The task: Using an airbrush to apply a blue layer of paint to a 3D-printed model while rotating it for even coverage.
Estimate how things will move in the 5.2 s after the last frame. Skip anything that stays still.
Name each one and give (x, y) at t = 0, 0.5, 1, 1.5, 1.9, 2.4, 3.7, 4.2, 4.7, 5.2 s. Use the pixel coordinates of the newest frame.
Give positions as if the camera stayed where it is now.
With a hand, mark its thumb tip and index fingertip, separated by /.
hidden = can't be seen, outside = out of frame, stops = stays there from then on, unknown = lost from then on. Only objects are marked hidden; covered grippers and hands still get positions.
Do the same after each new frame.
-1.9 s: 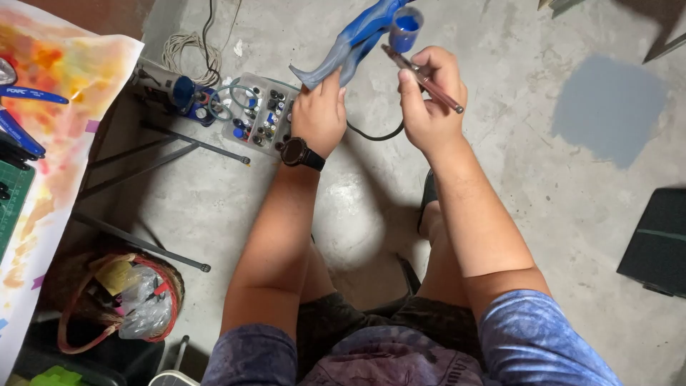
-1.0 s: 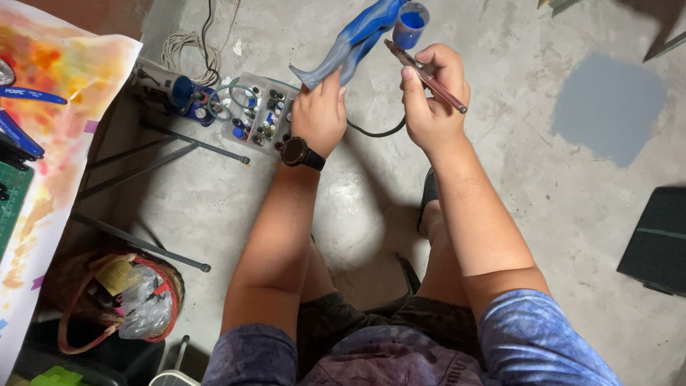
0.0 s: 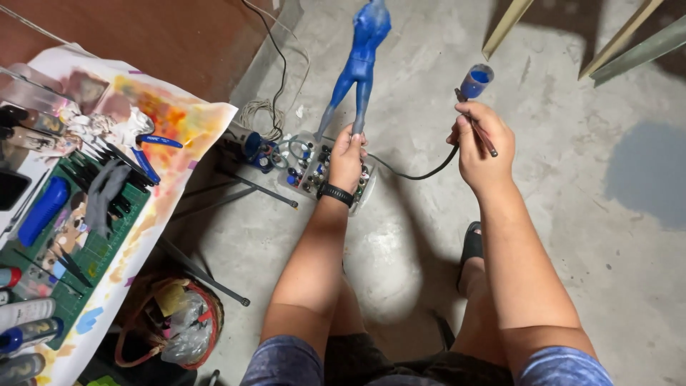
blue and grey humanoid figurine: (360, 62) (351, 64) (349, 63) (350, 66) (352, 69) (352, 69) (356, 70) (352, 68) (364, 59) (377, 73)
airbrush with blue paint cup and hose: (474, 118) (476, 119) (476, 118) (482, 116) (482, 117) (481, 116) (480, 116) (478, 117) (481, 121) (482, 132)
left hand: (355, 135)/(362, 129) (349, 131)/(360, 122) (342, 129)/(357, 126) (341, 132)/(355, 133) (342, 132)/(356, 134) (342, 132)/(356, 134) (343, 133)/(357, 134) (341, 131)/(358, 130) (348, 130)/(362, 129) (366, 135)/(376, 131)
right hand: (464, 115)/(458, 109) (468, 119)/(458, 114) (468, 116)/(459, 113) (474, 115)/(465, 111) (473, 115)/(463, 111) (471, 116)/(463, 111) (470, 116)/(462, 111) (469, 116)/(461, 111) (475, 121)/(484, 107) (473, 129)/(484, 114)

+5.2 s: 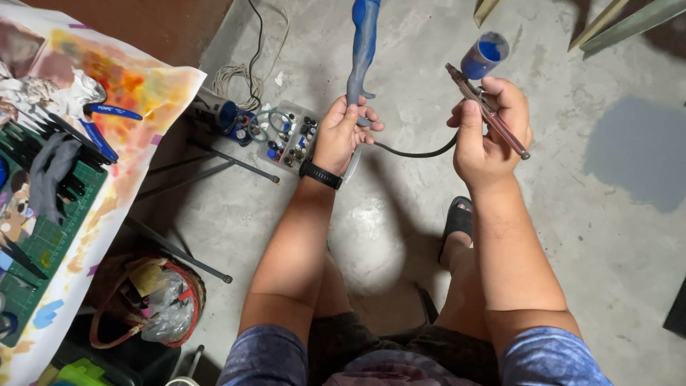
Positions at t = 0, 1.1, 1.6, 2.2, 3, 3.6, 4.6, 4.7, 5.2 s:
blue and grey humanoid figurine: (364, 32) (396, 58) (397, 60) (400, 63) (394, 62) (393, 62) (389, 54) stops
airbrush with blue paint cup and hose: (482, 105) (455, 113) (446, 114) (469, 107) (427, 125) (441, 117) stops
left hand: (352, 104)/(363, 101) (367, 112)/(379, 118) (367, 112)/(379, 119) (370, 115)/(380, 121) (362, 111)/(374, 114) (364, 112)/(377, 118) (358, 112)/(370, 116) stops
right hand: (473, 101)/(485, 84) (447, 112)/(459, 103) (436, 114)/(447, 106) (457, 103)/(471, 96) (416, 122)/(423, 115) (431, 117)/(442, 107) stops

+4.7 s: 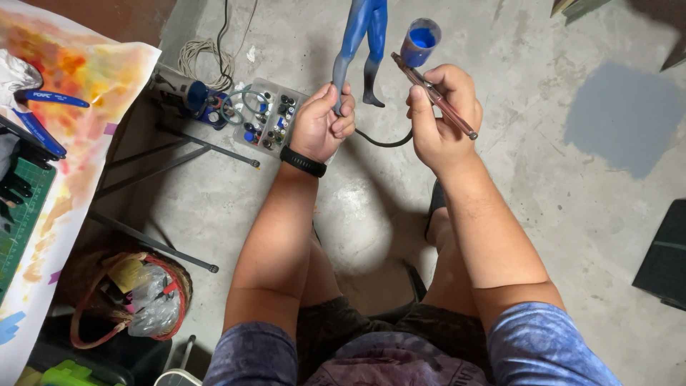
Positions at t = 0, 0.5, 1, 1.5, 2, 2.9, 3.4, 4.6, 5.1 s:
blue and grey humanoid figurine: (367, 21) (368, 21) (370, 21) (379, 22) outside outside (396, 4) (406, 18) outside
airbrush with blue paint cup and hose: (429, 90) (424, 90) (426, 89) (428, 90) (455, 70) (480, 61) (491, 60) (477, 64) (477, 64)
left hand: (336, 86)/(348, 90) (336, 86)/(348, 91) (336, 87)/(348, 93) (344, 90)/(357, 98) (312, 81)/(325, 83) (337, 89)/(348, 90) (345, 92)/(357, 96) (350, 97)/(359, 101) (343, 89)/(354, 92)
right hand: (418, 90)/(430, 81) (413, 91)/(425, 81) (415, 89)/(424, 80) (416, 89)/(426, 79) (447, 66)/(452, 49) (472, 57)/(488, 37) (479, 56)/(495, 38) (467, 62)/(479, 53) (465, 61)/(482, 43)

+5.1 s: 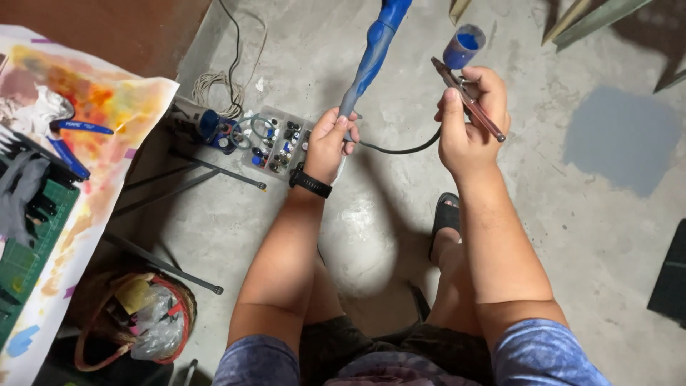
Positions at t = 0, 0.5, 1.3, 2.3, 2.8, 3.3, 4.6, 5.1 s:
blue and grey humanoid figurine: (378, 39) (366, 42) (374, 52) (378, 53) (381, 55) (373, 55) stops
airbrush with blue paint cup and hose: (463, 93) (417, 113) (424, 112) (420, 114) (443, 103) (425, 112) (440, 104) (412, 121)
right hand: (453, 91)/(467, 75) (408, 112)/(413, 99) (416, 110)/(423, 103) (410, 112)/(417, 105) (434, 101)/(444, 92) (415, 112)/(424, 105) (429, 103)/(440, 96) (401, 119)/(408, 111)

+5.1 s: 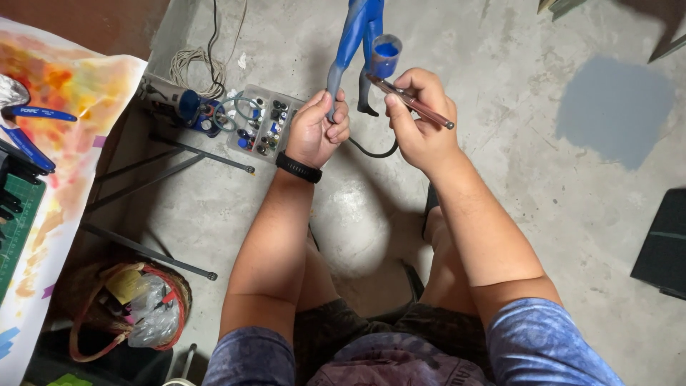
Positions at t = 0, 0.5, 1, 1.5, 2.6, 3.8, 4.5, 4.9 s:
blue and grey humanoid figurine: (361, 26) (350, 35) (353, 39) (350, 40) (327, 57) (333, 65) stops
right hand: (393, 96)/(400, 87) (401, 94)/(407, 76) (397, 91)/(405, 84) (391, 99)/(399, 94) (394, 105)/(400, 89) (400, 103)/(411, 95) (387, 107)/(396, 102) (387, 108)/(394, 101)

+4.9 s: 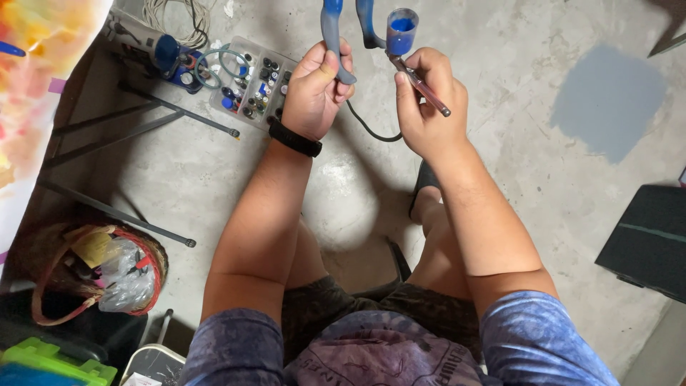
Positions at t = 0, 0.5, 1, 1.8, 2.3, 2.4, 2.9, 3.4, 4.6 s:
blue and grey humanoid figurine: (345, 19) (350, 19) (353, 20) (352, 21) (359, 24) (360, 24) (362, 24) (362, 24) (351, 23)
airbrush with blue paint cup and hose: (413, 76) (422, 78) (426, 79) (408, 84) (418, 79) (420, 79) (418, 79) (414, 80) (416, 84)
left hand: (334, 51)/(349, 52) (337, 53)/(353, 54) (341, 54)/(356, 55) (341, 53)/(357, 55) (347, 56)/(362, 58) (347, 56)/(364, 58) (349, 57)/(365, 60) (351, 58)/(366, 61) (342, 56)/(358, 54)
right hand: (403, 77)/(411, 70) (410, 74)/(420, 66) (414, 77)/(426, 69) (397, 80)/(406, 73) (407, 75)/(417, 67) (409, 74)/(420, 68) (408, 74)/(417, 69) (405, 76)/(414, 69) (407, 81)/(415, 75)

